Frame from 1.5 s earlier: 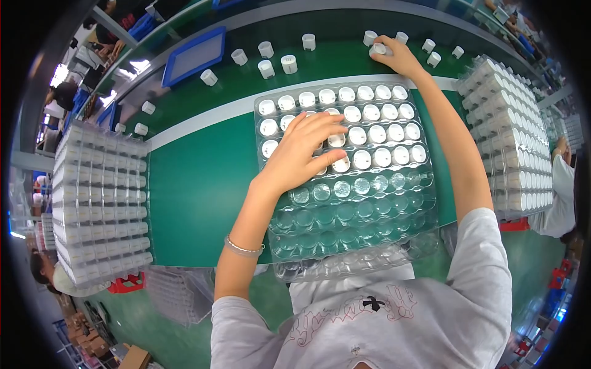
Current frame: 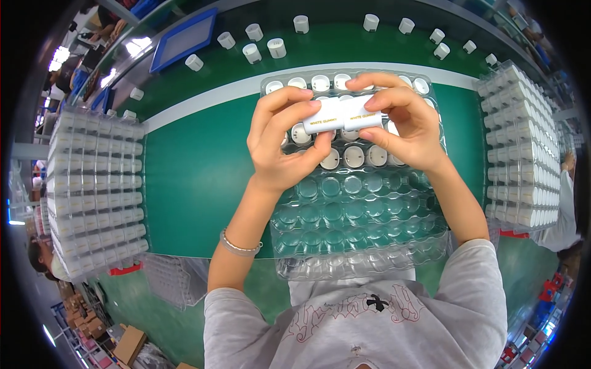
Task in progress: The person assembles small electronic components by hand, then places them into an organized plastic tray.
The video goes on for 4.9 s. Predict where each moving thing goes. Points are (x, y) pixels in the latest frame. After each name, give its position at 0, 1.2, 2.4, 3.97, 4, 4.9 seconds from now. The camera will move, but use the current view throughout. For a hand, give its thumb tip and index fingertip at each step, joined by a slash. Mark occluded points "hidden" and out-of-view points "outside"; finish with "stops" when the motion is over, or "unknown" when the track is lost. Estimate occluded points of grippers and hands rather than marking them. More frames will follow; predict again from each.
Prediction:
white charger plug: (323, 115) (326, 124) (298, 168) hidden hidden (288, 180)
white charger plug: (363, 113) (364, 123) (334, 146) (309, 175) stops
white charger plug: (441, 51) (441, 51) (441, 51) (351, 62) (348, 73) (331, 102)
white charger plug: (437, 36) (437, 36) (437, 36) (366, 55) (363, 67) (365, 92)
left hand: (325, 128)/(315, 102) (319, 122)/(322, 110) (295, 183)/(304, 159) (339, 146)/(323, 89) (339, 125)/(314, 73) (329, 124)/(313, 85)
right hand: (364, 135)/(368, 107) (368, 106)/(363, 115) (349, 158)/(340, 140) (352, 69)/(350, 46) (346, 91)/(339, 62) (369, 110)/(366, 80)

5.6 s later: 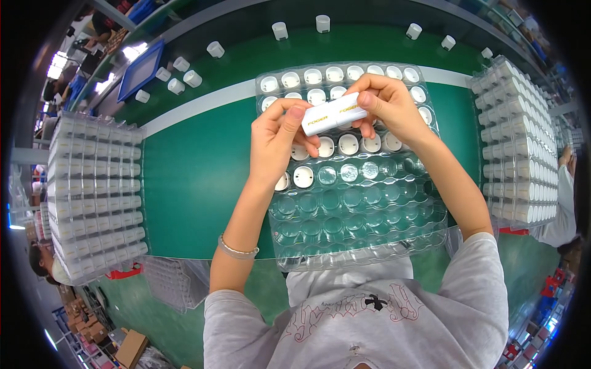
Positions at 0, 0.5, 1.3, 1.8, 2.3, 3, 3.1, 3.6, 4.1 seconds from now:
white charger plug: (319, 119) (306, 113) (326, 168) (327, 173) stops
white charger plug: (350, 109) (331, 103) (357, 154) (351, 171) stops
white charger plug: (414, 31) (414, 31) (414, 31) (414, 31) (414, 31) (320, 113) (311, 114) (305, 111) (304, 104)
white charger plug: (448, 42) (448, 42) (448, 42) (448, 42) (402, 33) (339, 101) (336, 104) (336, 98) (336, 93)
left hand: (297, 105)/(310, 108) (320, 126)/(298, 90) (329, 189)/(336, 163) (333, 194)/(333, 165) (337, 192)/(333, 166) (332, 135)/(313, 98) (325, 129)/(308, 100) (318, 126)/(295, 98) (311, 121)/(297, 94)
right hand: (356, 94)/(346, 99) (341, 123)/(346, 98) (366, 161)/(349, 147) (364, 96)/(365, 81) (397, 33)/(396, 22) (332, 126)/(319, 99) (336, 122)/(323, 97) (348, 114)/(338, 81) (348, 112)/(341, 82)

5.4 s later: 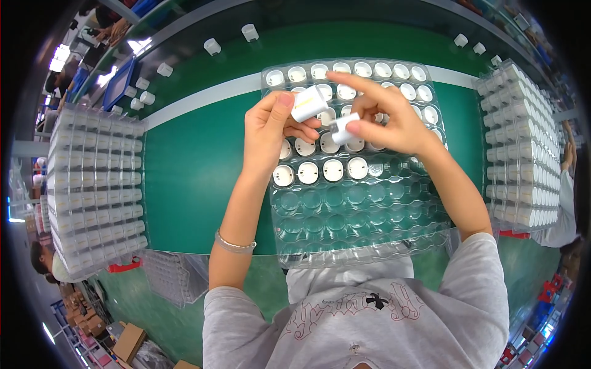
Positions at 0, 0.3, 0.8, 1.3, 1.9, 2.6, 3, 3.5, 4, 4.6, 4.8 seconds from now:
white charger plug: (307, 103) (314, 103) (311, 111) (313, 112) (368, 169) (380, 166) stops
white charger plug: (345, 128) (336, 141) (333, 94) (340, 104) (403, 156) (401, 165) stops
white charger plug: (461, 41) (461, 41) (461, 41) (461, 41) (461, 41) (461, 41) (461, 41) (456, 29) (395, 16) (320, 103) (319, 101)
white charger plug: (479, 48) (479, 48) (479, 48) (479, 48) (479, 48) (479, 48) (479, 48) (463, 31) (411, 7) (354, 92) (355, 91)
left hand: (282, 92)/(305, 99) (298, 96)/(307, 97) (323, 124)/(296, 76) (322, 130)/(290, 82) (361, 185)/(372, 163) (360, 188)/(368, 163) (360, 186)/(368, 164) (362, 188)/(367, 166) (352, 149)/(350, 107) (323, 120)/(312, 89) (321, 119)/(301, 87)
right hand: (350, 134)/(326, 85) (346, 138)/(319, 94) (348, 108)/(349, 83) (346, 118)/(349, 93) (413, 169)/(399, 155) (412, 115)/(408, 106) (426, 31)/(445, 24) (441, 36)/(450, 32) (393, 46)/(387, 32) (368, 103)/(358, 74) (367, 104)/(359, 71)

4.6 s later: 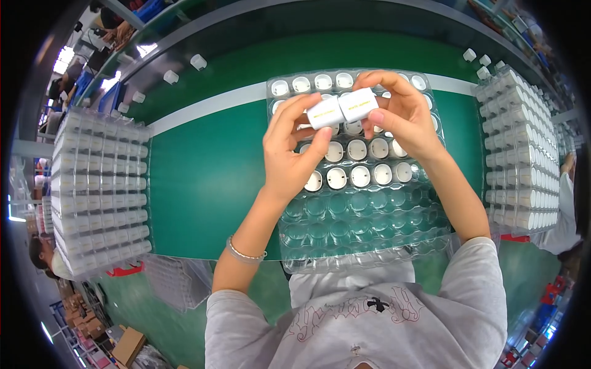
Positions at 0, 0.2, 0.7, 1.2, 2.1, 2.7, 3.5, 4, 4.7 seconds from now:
white charger plug: (325, 113) (325, 112) (325, 109) (332, 125) (317, 114) (330, 124) (403, 173) (418, 172) (418, 172)
white charger plug: (358, 104) (361, 104) (362, 102) (366, 118) (362, 119) (352, 103) (443, 169) (435, 169) (435, 169)
white charger plug: (469, 55) (469, 55) (469, 55) (469, 55) (469, 55) (469, 55) (469, 55) (469, 55) (405, 32)
white charger plug: (483, 73) (483, 73) (483, 73) (483, 73) (483, 73) (483, 73) (483, 73) (483, 73) (418, 35)
left hand: (327, 130)/(317, 99) (326, 129)/(307, 97) (325, 129)/(307, 95) (313, 115)/(321, 118) (295, 104)/(305, 119) (333, 137)/(327, 102) (397, 186)/(415, 166) (378, 172)/(381, 150) (342, 152)/(341, 117)
right hand: (372, 113)/(361, 85) (370, 115)/(362, 82) (370, 113)/(363, 90) (364, 91)/(364, 113) (367, 93)/(345, 111) (360, 107)/(354, 92) (443, 183)/(437, 156) (447, 64)/(463, 54) (388, 38)/(388, 27)

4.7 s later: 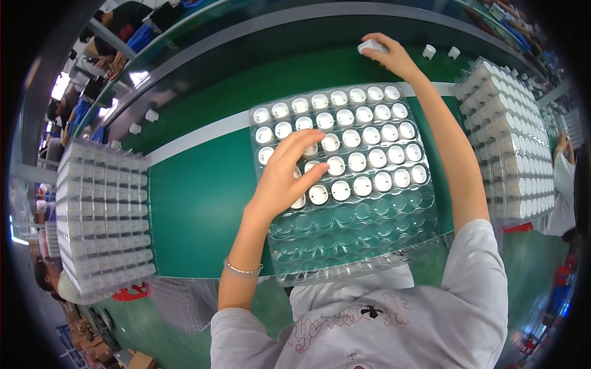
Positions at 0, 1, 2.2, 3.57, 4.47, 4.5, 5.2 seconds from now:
white charger plug: (366, 47) (270, 144) (297, 147) (282, 141) (280, 229) stops
white charger plug: (379, 47) (301, 132) (314, 113) (305, 131) (301, 225) stops
left hand: (325, 169)/(321, 136) (290, 148)/(267, 129) (304, 158)/(293, 122) (294, 151)/(255, 114) (270, 216)/(266, 192) (268, 208)/(263, 183) (259, 115)/(255, 104)
right hand: (364, 51)/(363, 40) (322, 137)/(307, 109) (327, 123)/(325, 99) (314, 145)/(316, 120) (327, 142)/(317, 115) (334, 115)/(328, 90) (384, 77)/(379, 75)

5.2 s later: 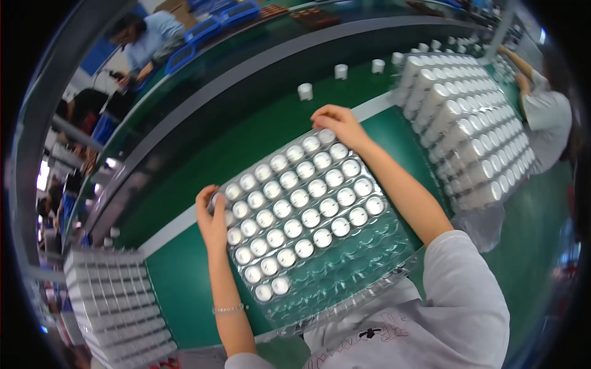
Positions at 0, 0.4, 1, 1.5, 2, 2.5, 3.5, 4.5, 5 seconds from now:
white charger plug: (219, 198) (219, 198) (219, 198) (219, 198) (219, 198) (219, 198) (214, 204) (207, 223) (217, 227)
left hand: (219, 196)/(213, 186) (217, 199)/(214, 189) (217, 200)/(214, 189) (217, 199)/(213, 188) (214, 204)/(211, 188) (217, 200)/(217, 203) (218, 204)/(214, 202) (193, 212)/(200, 221) (200, 215)/(210, 223)

